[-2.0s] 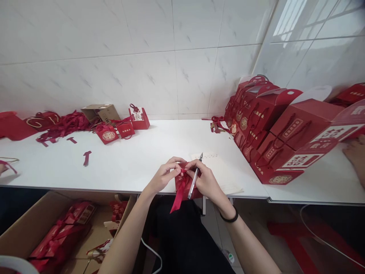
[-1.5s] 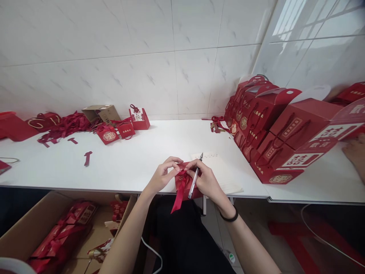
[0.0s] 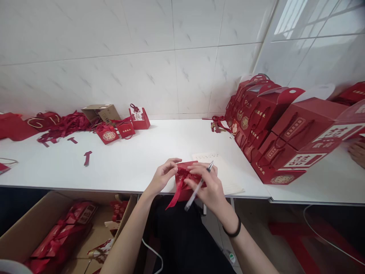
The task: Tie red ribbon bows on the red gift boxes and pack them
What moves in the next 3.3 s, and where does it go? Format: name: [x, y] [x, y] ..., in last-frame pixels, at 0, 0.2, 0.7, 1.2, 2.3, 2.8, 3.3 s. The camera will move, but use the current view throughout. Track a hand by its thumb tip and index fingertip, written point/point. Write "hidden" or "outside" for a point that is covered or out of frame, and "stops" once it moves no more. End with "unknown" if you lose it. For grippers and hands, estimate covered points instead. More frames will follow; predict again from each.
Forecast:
clear pen with black grip: [198, 186] [186, 204] [190, 207] [222, 196] [211, 177] stops
left hand: [178, 167]/[177, 173] [178, 168]/[175, 174] [184, 169]/[186, 169] [190, 174]/[189, 176] [178, 169]/[178, 173] [178, 168]/[178, 174] [178, 169]/[178, 177]
right hand: [185, 179]/[187, 175] [175, 200]/[174, 196] [183, 199]/[176, 202] [208, 181]/[213, 185] [198, 168]/[199, 164] [198, 166]/[200, 167] [201, 166]/[206, 169]

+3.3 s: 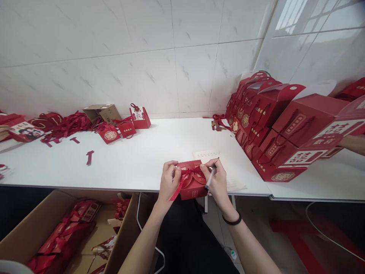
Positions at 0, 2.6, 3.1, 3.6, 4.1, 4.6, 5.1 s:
red gift box with ribbon bow: [192, 180] outside hidden hidden hidden hidden hidden
clear pen with black grip: [212, 175] hidden [231, 174] [236, 148] [240, 144] [242, 145] [216, 155]
left hand: [179, 167]/[180, 175] outside unknown

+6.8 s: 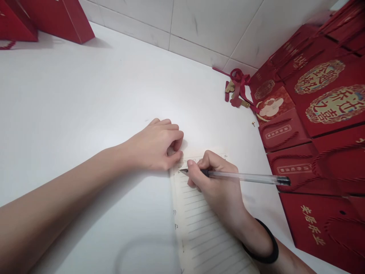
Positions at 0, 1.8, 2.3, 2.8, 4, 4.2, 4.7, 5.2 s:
clear pen with black grip: [235, 176] [251, 151] [249, 154] [285, 223] hidden hidden outside hidden
right hand: [188, 164]/[204, 178] [235, 135]/[228, 140] [242, 139]/[234, 145] [280, 205]/[246, 181] unknown

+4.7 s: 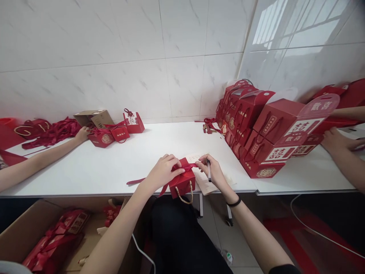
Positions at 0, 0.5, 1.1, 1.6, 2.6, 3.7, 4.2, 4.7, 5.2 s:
clear pen with black grip: [209, 170] [214, 185] [214, 192] [192, 209] [176, 210] [203, 177] [206, 175] stops
left hand: [184, 169]/[181, 171] [180, 164]/[177, 169] [180, 170]/[179, 172] [181, 169]/[179, 171] [181, 171]/[181, 172] [184, 177]/[183, 177] stops
right hand: [196, 161]/[199, 162] [198, 171]/[201, 172] [198, 178]/[201, 180] [186, 191]/[188, 190] [172, 197]/[167, 204] [190, 170]/[193, 170] [190, 170]/[193, 169] [193, 172]/[194, 168] [195, 171]/[193, 168]

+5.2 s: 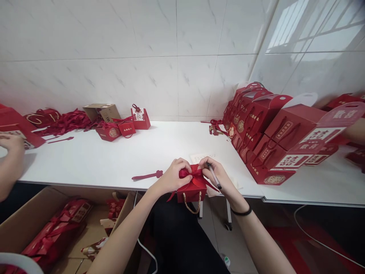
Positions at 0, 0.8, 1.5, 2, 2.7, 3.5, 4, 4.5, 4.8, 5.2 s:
clear pen with black grip: [214, 176] [208, 179] [208, 181] [204, 177] [203, 178] [228, 166] stops
left hand: [190, 176]/[191, 176] [192, 173]/[190, 175] [189, 172]/[190, 174] [190, 174]/[190, 173] [191, 174]/[190, 175] [192, 172]/[192, 174] [193, 170]/[192, 173] [182, 167]/[179, 169] [181, 166]/[178, 175] [184, 167]/[178, 177]
right hand: [202, 171]/[200, 167] [201, 171]/[200, 169] [200, 174]/[197, 170] [200, 171]/[196, 167] [198, 171]/[200, 172] [222, 158]/[221, 156] [231, 158]/[223, 151] [202, 166]/[201, 166] [204, 170]/[202, 166] [199, 161]/[207, 173]

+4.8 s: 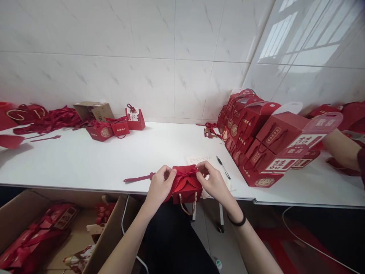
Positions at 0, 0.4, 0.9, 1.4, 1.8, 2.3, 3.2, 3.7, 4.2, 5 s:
left hand: [176, 169]/[172, 178] [179, 169]/[172, 179] [177, 168]/[173, 179] [175, 168]/[172, 178] [175, 166]/[171, 169] [186, 174]/[186, 176] [188, 175]/[188, 177] [179, 168]/[175, 171] [178, 167]/[176, 176] [179, 168]/[176, 178]
right hand: [198, 172]/[196, 169] [193, 164]/[201, 176] [198, 169]/[199, 177] [199, 168]/[201, 177] [205, 168]/[204, 174] [202, 176]/[205, 186] [176, 195]/[171, 196] [196, 176]/[193, 174] [188, 175]/[185, 175] [189, 176]/[187, 176]

